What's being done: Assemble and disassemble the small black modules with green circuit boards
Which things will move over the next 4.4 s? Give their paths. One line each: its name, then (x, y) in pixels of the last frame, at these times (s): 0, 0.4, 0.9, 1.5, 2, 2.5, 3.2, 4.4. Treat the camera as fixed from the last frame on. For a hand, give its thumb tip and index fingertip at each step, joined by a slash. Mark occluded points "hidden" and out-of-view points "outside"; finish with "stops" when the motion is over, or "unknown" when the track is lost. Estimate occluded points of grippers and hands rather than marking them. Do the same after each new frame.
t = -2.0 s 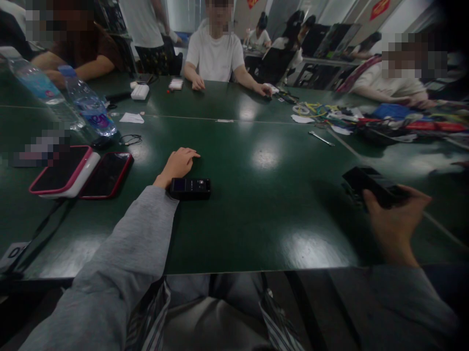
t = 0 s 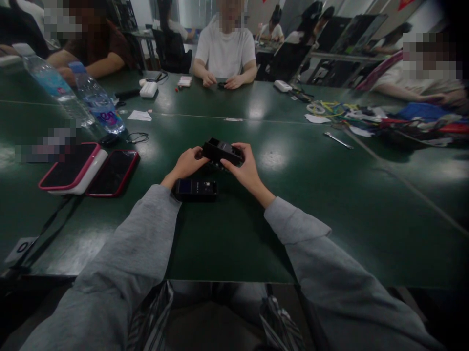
black plastic module casing: (223, 152) (224, 153) (218, 158) (219, 157) (218, 156) (215, 157) (230, 150) (232, 148)
black plastic module casing: (196, 189) (196, 189) (196, 189) (196, 189) (196, 189) (196, 189) (196, 189) (192, 179)
right hand: (222, 161)/(233, 147) (222, 164)/(234, 149) (218, 171)/(221, 153) (224, 163)/(223, 151) (225, 159)/(228, 151) (223, 170)/(218, 154) (233, 162)/(234, 147) (199, 190)/(192, 175)

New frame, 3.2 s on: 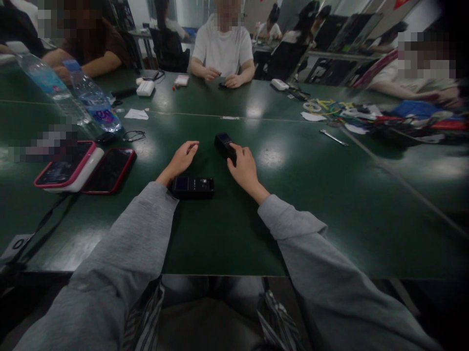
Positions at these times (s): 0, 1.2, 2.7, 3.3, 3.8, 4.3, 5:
black plastic module casing: (193, 186) (189, 176) (209, 153) (208, 150) (208, 145) stops
left hand: (197, 146)/(199, 143) (181, 133)/(189, 135) (215, 156)/(212, 145) (217, 163)/(211, 145) (211, 156)/(210, 152) (213, 157)/(212, 154) (213, 161)/(212, 153)
right hand: (229, 159)/(230, 145) (195, 187)/(188, 172) (216, 167)/(214, 153) (218, 164)/(222, 151) (219, 164)/(218, 152) (220, 165)/(216, 156) (219, 168)/(215, 161)

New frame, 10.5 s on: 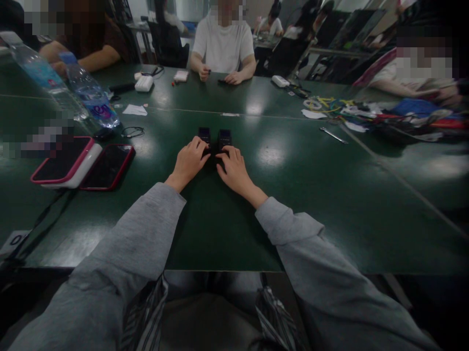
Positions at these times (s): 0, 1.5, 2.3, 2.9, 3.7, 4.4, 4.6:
black plastic module casing: (204, 139) (192, 132) stops
left hand: (208, 154)/(207, 149) (197, 146)/(197, 144) (208, 149)/(212, 141) (207, 156)/(217, 151) (203, 154)/(211, 142) (203, 154)/(210, 142) unknown

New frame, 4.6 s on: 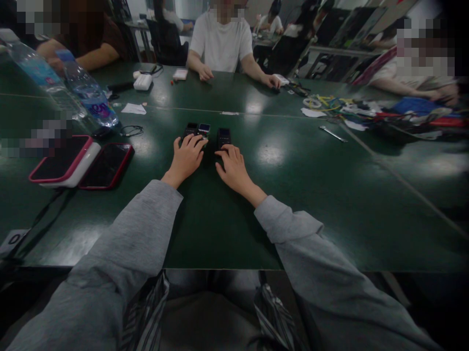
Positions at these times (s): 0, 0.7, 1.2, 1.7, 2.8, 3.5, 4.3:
black plastic module casing: (224, 140) (224, 141) (225, 143) (225, 143) (237, 133) (236, 138) (234, 144)
right hand: (219, 163)/(215, 154) (223, 159)/(217, 153) (222, 157)/(223, 147) (224, 158)/(227, 143) (236, 149)/(240, 131) (237, 151)/(240, 134) (232, 154)/(234, 141)

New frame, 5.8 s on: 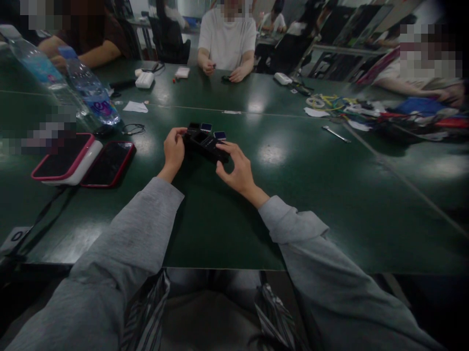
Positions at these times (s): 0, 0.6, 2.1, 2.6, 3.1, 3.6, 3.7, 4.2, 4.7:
black plastic module casing: (206, 146) (202, 158) (201, 161) (202, 166) (202, 168) (204, 168) (206, 168) stops
right hand: (219, 163)/(216, 146) (214, 167)/(209, 159) (208, 171)/(207, 161) (213, 162)/(210, 162) (205, 173)/(207, 162) (211, 162)/(211, 162) (213, 160)/(212, 163) (215, 156)/(215, 163) (217, 156)/(215, 163)

